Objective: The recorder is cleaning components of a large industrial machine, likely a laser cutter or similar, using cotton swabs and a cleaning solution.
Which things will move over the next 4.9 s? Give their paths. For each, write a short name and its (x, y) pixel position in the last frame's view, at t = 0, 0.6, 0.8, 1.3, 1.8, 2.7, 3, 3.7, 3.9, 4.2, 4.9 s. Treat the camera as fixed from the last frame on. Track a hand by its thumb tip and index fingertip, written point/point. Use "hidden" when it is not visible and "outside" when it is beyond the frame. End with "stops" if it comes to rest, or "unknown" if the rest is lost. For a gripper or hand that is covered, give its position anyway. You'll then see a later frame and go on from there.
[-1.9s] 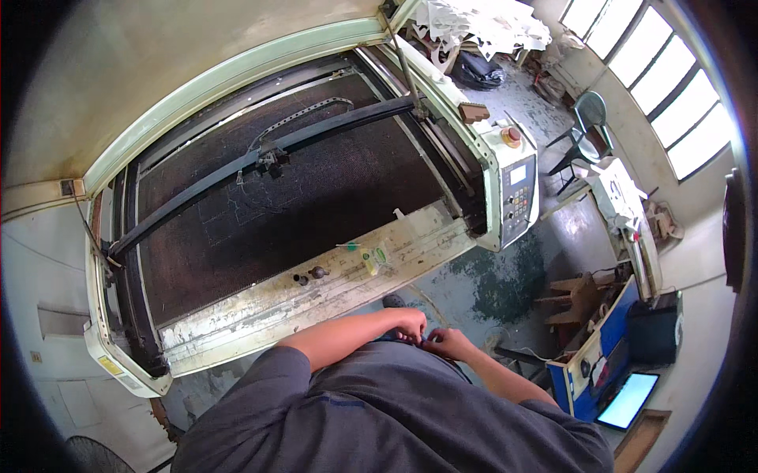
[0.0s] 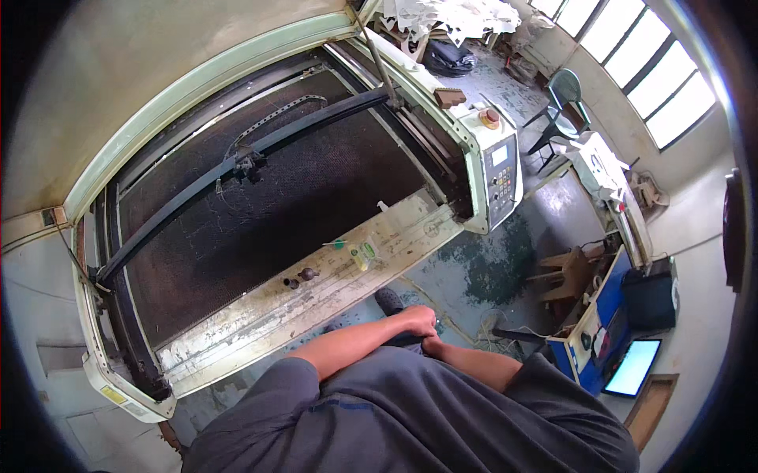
left hand: (430, 336)/(426, 331) (424, 336)/(421, 330) (425, 335)/(421, 330) (426, 335)/(422, 332) (426, 335)/(422, 331) (428, 330)/(424, 327) (428, 329)/(425, 325) (418, 320)/(416, 315) (403, 319)/(400, 318) (356, 321)/(366, 312) (318, 367)/(324, 363)
right hand: (394, 334)/(389, 334) (394, 338)/(390, 338) (395, 341)/(391, 341) (394, 341)/(391, 341) (396, 341)/(392, 342) (401, 342)/(398, 342) (407, 340)/(404, 340) (434, 324)/(427, 326) (500, 283)/(501, 287) (561, 246)/(555, 232) (586, 206)/(572, 181)

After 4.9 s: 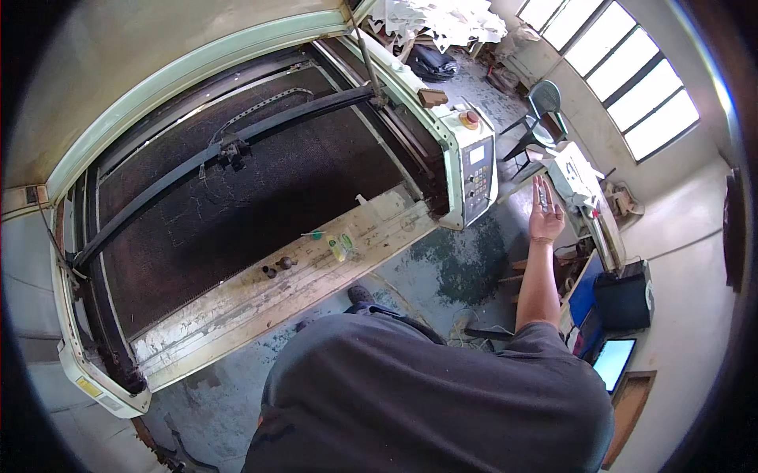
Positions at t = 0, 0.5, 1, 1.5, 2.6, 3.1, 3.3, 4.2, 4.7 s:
black lens tube: (270, 272) (270, 272) (270, 272) (270, 272) (267, 273) (263, 282) (261, 289) (249, 315) (256, 309)
small round lens: (333, 242) (333, 242) (333, 242) (333, 242) (333, 242) (333, 242) (333, 242) (348, 235) hidden
white and green wipe packet: (341, 247) (341, 247) (341, 247) (341, 247) (341, 247) (341, 247) (341, 247) (354, 234) (408, 195)
left hand: (293, 361)/(300, 356) (300, 366)/(304, 363) (297, 388)/(300, 385) (262, 322)/(256, 312) (278, 275)/(270, 269) (273, 281)/(267, 278) (271, 288)/(265, 285) (256, 314)/(250, 309) (261, 310)/(253, 306)
right hand: (558, 206)/(545, 182) (538, 194)/(535, 181) (443, 289)/(440, 291) (416, 332)/(417, 331) (410, 340)/(408, 338) (408, 323)/(408, 322) (409, 316)/(408, 315) (359, 243)/(360, 237) (422, 199)/(418, 206)

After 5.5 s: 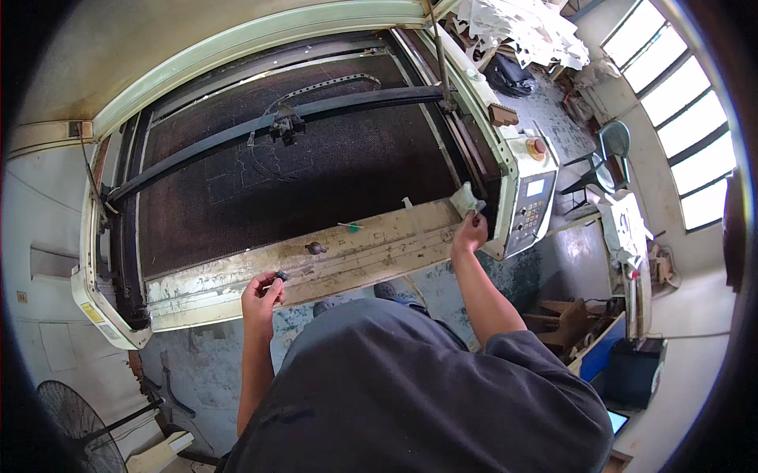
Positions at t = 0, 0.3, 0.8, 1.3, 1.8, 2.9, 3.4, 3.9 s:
black lens tube: (272, 280) (277, 282) (276, 281) (259, 258) (234, 258) (233, 256) (244, 237) (247, 246)
small round lens: hidden hidden hidden (336, 221) (273, 250) (248, 248) (247, 237) (268, 230)
white and green wipe packet: (467, 201) (470, 202) (454, 211) stops
left hand: (277, 280)/(275, 275) (282, 282)/(280, 275) (270, 276)/(279, 269) (241, 258)/(272, 241) (264, 280)/(245, 232) (260, 272)/(234, 231) (250, 249)/(252, 214) (267, 255)/(236, 241)
right hand: (468, 210)/(473, 214) (473, 210)/(477, 214) (446, 233)/(451, 226) (340, 222)/(339, 200) (285, 251)/(282, 246) (261, 255)/(266, 245) (266, 241)/(271, 229) (278, 233)/(285, 223)

